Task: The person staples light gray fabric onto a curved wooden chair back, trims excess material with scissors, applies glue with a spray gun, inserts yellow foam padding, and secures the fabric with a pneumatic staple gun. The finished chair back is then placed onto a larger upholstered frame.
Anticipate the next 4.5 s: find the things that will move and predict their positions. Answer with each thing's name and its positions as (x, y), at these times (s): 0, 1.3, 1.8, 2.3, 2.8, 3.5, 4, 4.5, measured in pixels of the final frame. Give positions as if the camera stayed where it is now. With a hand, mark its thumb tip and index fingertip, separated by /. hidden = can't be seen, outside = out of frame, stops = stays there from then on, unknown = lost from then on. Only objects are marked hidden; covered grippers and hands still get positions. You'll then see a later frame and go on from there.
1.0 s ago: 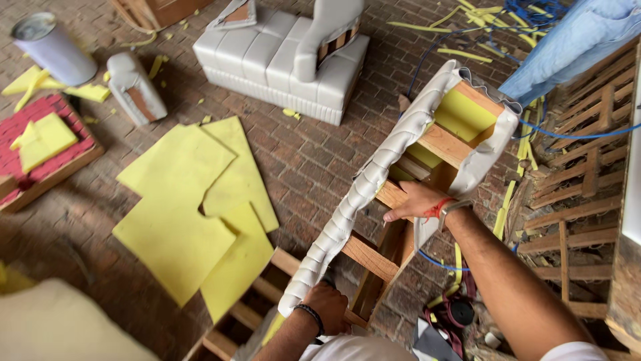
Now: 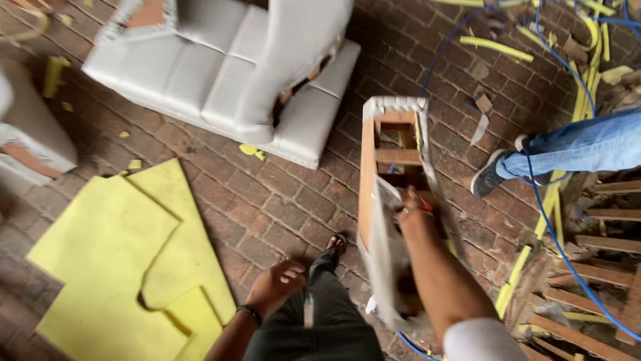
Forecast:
partly upholstered wooden armrest frame: (401, 216) (350, 98) (344, 82) (341, 93) (337, 87) (337, 87) (337, 87) hidden
curved light gray upholstered armrest: (293, 58) (293, 58) (293, 58) (293, 58) (293, 58) (318, 94) (325, 85) (375, 115)
left hand: (299, 283)/(299, 273) (342, 160)/(323, 156) (253, 156)/(259, 162) (245, 138)/(236, 147) (276, 157)/(246, 161) (282, 174)/(266, 175) (232, 134)/(237, 142) (372, 84)/(362, 58)
right hand: (400, 186)/(401, 190) (348, 85)/(346, 96) (322, 139)/(343, 128) (314, 155)/(331, 162) (300, 5)/outside (339, 15)/(339, 20) (400, 15)/(390, 36) (419, 152)/(403, 154)

